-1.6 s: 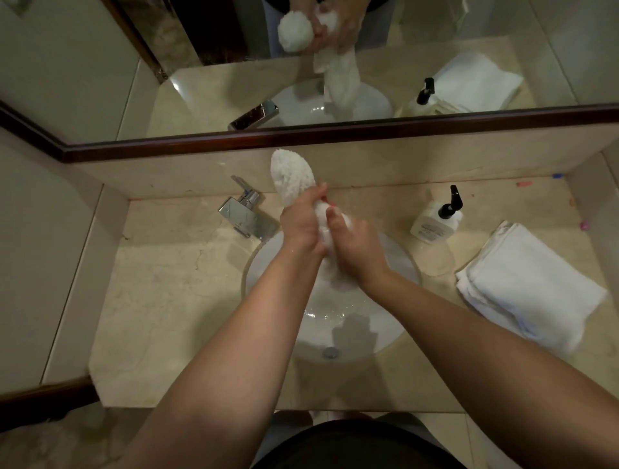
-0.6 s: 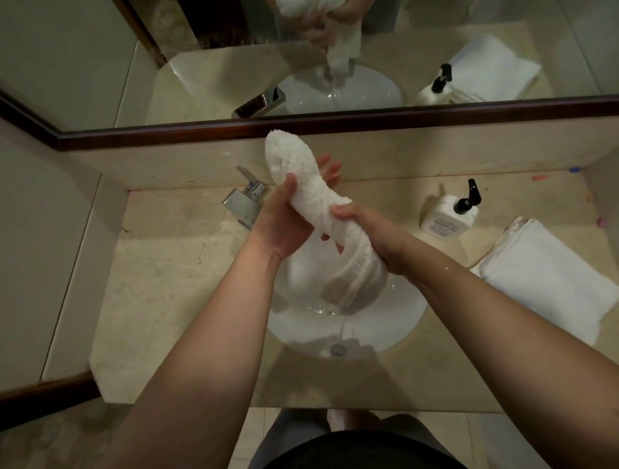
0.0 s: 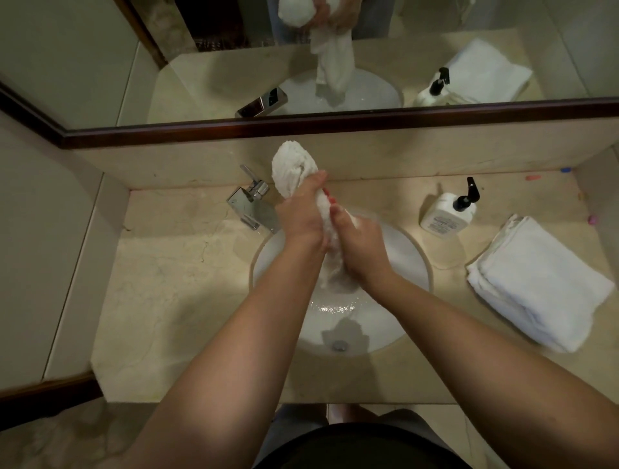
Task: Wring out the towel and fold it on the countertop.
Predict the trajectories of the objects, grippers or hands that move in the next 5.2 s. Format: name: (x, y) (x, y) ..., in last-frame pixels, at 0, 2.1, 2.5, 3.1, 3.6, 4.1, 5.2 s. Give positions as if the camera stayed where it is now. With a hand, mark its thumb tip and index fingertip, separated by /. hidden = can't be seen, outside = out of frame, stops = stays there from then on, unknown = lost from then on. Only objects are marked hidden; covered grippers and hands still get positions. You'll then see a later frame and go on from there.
wet white towel: (324, 213) (302, 197) (296, 186) (306, 205) (299, 212) (285, 188) (273, 195)
left hand: (329, 178)/(323, 184) (299, 156)/(307, 172) (302, 164)/(303, 166) (312, 191)/(298, 191) (298, 203)/(303, 199) (287, 160)/(297, 160) (274, 168)/(273, 178)

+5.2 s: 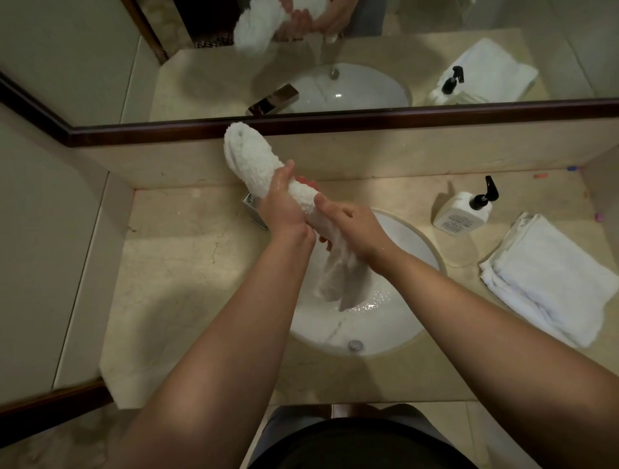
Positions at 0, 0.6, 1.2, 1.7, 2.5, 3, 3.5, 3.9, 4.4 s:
wet white towel: (300, 195) (304, 181) (310, 204) (289, 200) (298, 203) (295, 205) (305, 213) (292, 202) (287, 208)
left hand: (301, 167)/(300, 177) (343, 179)/(357, 183) (320, 190)/(331, 190) (314, 191)/(316, 207) (323, 201)/(325, 210) (329, 208)/(328, 219) (309, 192)/(325, 199) (324, 203)/(323, 215) (320, 204)/(320, 217)
right hand: (313, 196)/(321, 228) (356, 172)/(337, 183) (335, 178)/(304, 213) (308, 237)/(314, 249) (328, 206)/(325, 248) (317, 228)/(329, 254) (321, 208)/(317, 247) (326, 210)/(321, 237) (324, 214)/(332, 240)

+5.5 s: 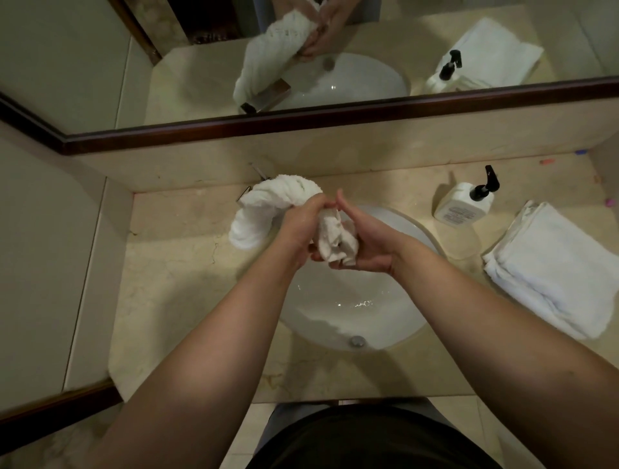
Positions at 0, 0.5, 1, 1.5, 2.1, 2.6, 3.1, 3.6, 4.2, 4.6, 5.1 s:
wet white towel: (295, 191) (270, 205) (238, 202) (239, 236) (234, 255) (242, 243) (253, 257) (255, 269) (262, 273) (307, 261) (339, 261)
left hand: (335, 202)/(332, 212) (275, 182)/(300, 191) (280, 204)/(275, 213) (274, 220)/(283, 240) (244, 243)/(271, 242) (288, 247)/(289, 252) (246, 233)/(270, 239) (238, 259)/(255, 257) (229, 215)/(269, 225) (258, 195)/(298, 207) (287, 200)/(359, 221)
right hand: (331, 192)/(304, 234) (293, 221)/(299, 238) (277, 208)/(277, 259) (264, 256)/(282, 287) (246, 276)/(252, 294) (276, 261)/(282, 302) (282, 267)/(281, 308) (231, 272)/(245, 280) (252, 263)/(240, 289) (278, 251)/(288, 264) (296, 225)/(290, 248)

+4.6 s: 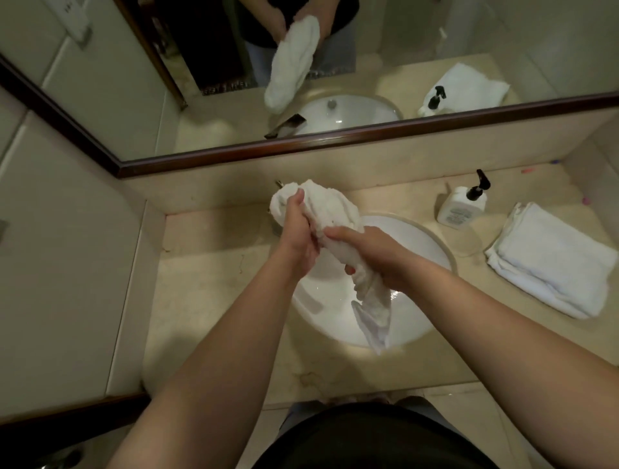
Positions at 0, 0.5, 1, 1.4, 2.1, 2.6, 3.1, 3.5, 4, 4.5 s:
wet white towel: (343, 242) (374, 233) (371, 212) (384, 222) (379, 208) (382, 229) (397, 210) (392, 204) (387, 206) (367, 225)
left hand: (301, 191)/(330, 203) (333, 184)/(387, 202) (367, 189)/(368, 197) (354, 191)/(366, 193) (385, 186)/(385, 198) (353, 188)/(373, 195) (359, 184)/(379, 196) (364, 149)/(391, 162) (352, 178)/(366, 175) (364, 185)/(363, 192)
right hand: (324, 228)/(328, 245) (338, 205)/(333, 227) (358, 217)/(373, 234) (378, 203)/(372, 231) (383, 201)/(386, 246) (383, 212)/(386, 238) (383, 194)/(380, 208) (381, 179)/(359, 212) (377, 180)/(363, 210) (355, 193)/(348, 229)

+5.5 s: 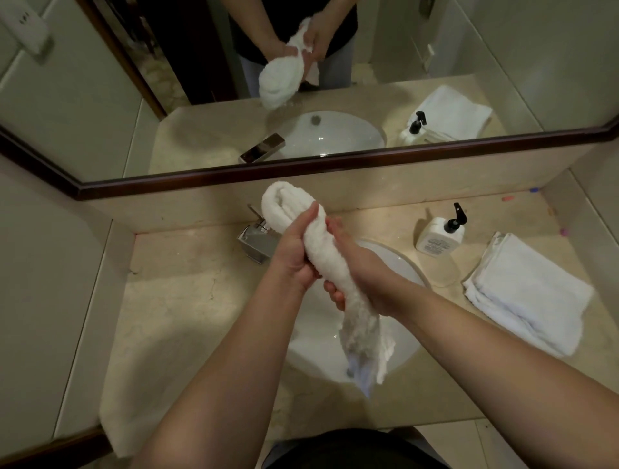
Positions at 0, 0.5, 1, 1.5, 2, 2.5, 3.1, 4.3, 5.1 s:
wet white towel: (332, 263) (324, 254) (325, 249) (325, 248) (317, 237) (385, 265) (598, 354) (518, 362) (491, 375)
left hand: (323, 205)/(332, 219) (329, 237)/(323, 244) (330, 233)/(326, 242) (297, 201)/(323, 217) (304, 175)/(335, 205) (377, 205)/(366, 240) (617, 290)/(588, 300) (493, 350)/(489, 363) (475, 375)/(471, 386)
right hand: (330, 218)/(314, 275) (337, 242)/(332, 285) (340, 241)/(336, 284) (330, 253)/(339, 268) (333, 208)/(328, 233) (423, 237)/(412, 234) outside (531, 393)/(529, 391) (505, 400)/(489, 395)

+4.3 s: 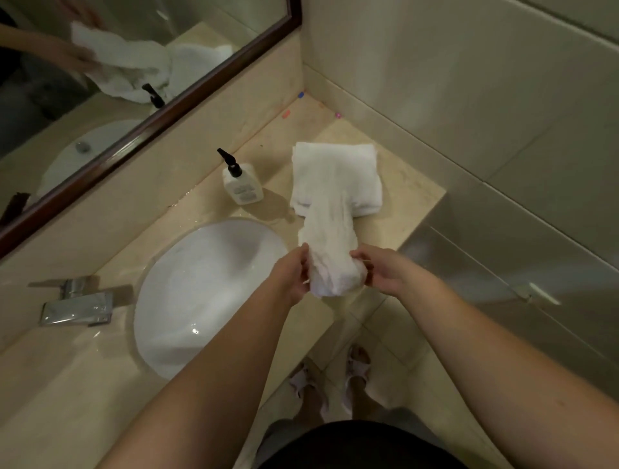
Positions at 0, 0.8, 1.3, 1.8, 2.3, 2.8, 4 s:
wet white towel: (331, 242) (330, 263) (329, 268) (332, 270) (340, 270) (365, 244) (422, 203)
left hand: (310, 247)/(320, 257) (317, 274)/(324, 283) (317, 271)/(311, 268) (309, 276)/(305, 274) (319, 254)/(317, 269) (319, 152)/(303, 185) (400, 50)/(390, 77)
right hand: (349, 257)/(347, 257) (347, 274)/(340, 278) (338, 277)/(334, 281) (345, 279)/(367, 278) (378, 268)/(370, 277) (459, 187)/(449, 195) (593, 139)/(580, 153)

